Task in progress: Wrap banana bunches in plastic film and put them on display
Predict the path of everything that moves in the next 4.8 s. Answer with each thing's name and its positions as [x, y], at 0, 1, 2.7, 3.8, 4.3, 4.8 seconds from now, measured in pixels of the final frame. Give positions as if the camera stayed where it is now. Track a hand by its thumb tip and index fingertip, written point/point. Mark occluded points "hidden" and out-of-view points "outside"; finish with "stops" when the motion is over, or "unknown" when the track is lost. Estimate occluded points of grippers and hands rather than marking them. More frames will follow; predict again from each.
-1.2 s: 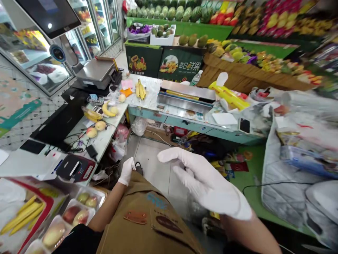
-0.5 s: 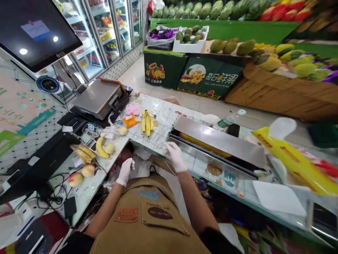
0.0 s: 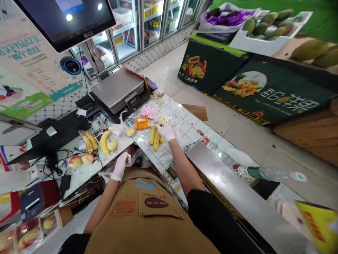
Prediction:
small banana bunch: [156, 135] [172, 144] [245, 187] [232, 191] [238, 187] [236, 189]
left hand: [129, 152]/[129, 158] [164, 136]/[170, 128] [229, 187]/[235, 173] [217, 185]/[228, 173] [216, 174]/[228, 171] [215, 183]/[229, 166]
right hand: [158, 126]/[157, 127] [196, 147]/[198, 142] [273, 207]/[264, 190] [239, 216]/[249, 199] [256, 216]/[256, 203] [243, 212]/[248, 203]

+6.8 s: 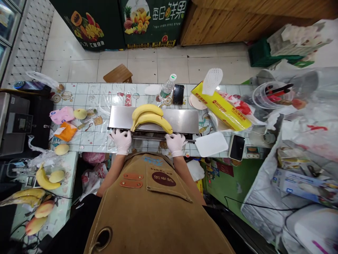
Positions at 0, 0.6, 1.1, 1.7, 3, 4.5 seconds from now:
clear plastic film sheet: [149, 137] [150, 142] [153, 154] [153, 149] [152, 111] [153, 120]
left hand: [129, 131]/[130, 137] [124, 137]/[126, 144] [118, 155]/[117, 164] [99, 135]/[109, 144] [139, 100]/[141, 105] [140, 131]/[143, 108]
right hand: [166, 135]/[165, 138] [175, 145]/[174, 151] [188, 169]/[186, 175] [212, 150]/[211, 161] [168, 101]/[164, 106] [161, 130]/[157, 112]

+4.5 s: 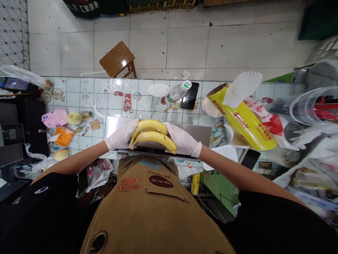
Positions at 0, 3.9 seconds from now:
small banana bunch: [152, 135] [151, 164]
clear plastic film sheet: [152, 135] [151, 162]
left hand: [138, 146]/[141, 123] [184, 155]/[174, 149]
right hand: [161, 148]/[158, 125] [160, 167]/[159, 162]

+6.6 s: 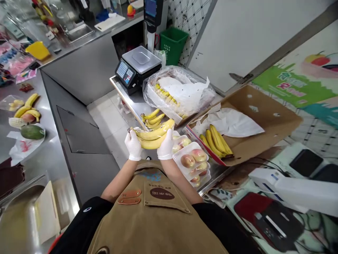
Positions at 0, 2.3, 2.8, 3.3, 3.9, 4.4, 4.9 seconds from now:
small banana bunch: [152, 136] [150, 112] stops
clear plastic film sheet: [152, 136] [150, 112] stops
left hand: [131, 128]/[139, 131] [151, 108]/[151, 113] [151, 108]/[153, 112] [152, 106]/[152, 109] [155, 90]/[153, 92] [147, 103]/[146, 105] unknown
right hand: [170, 130]/[166, 126] [191, 81]/[182, 80] [192, 85]/[183, 85] [175, 98]/[170, 99] [189, 128]/[186, 127] unknown

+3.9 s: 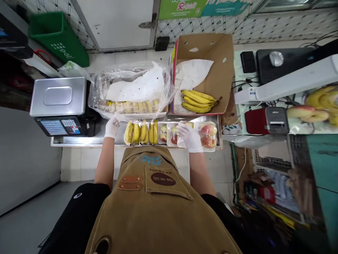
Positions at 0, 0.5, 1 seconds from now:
left hand: [115, 116]/[115, 119] [120, 131]/[121, 133] unknown

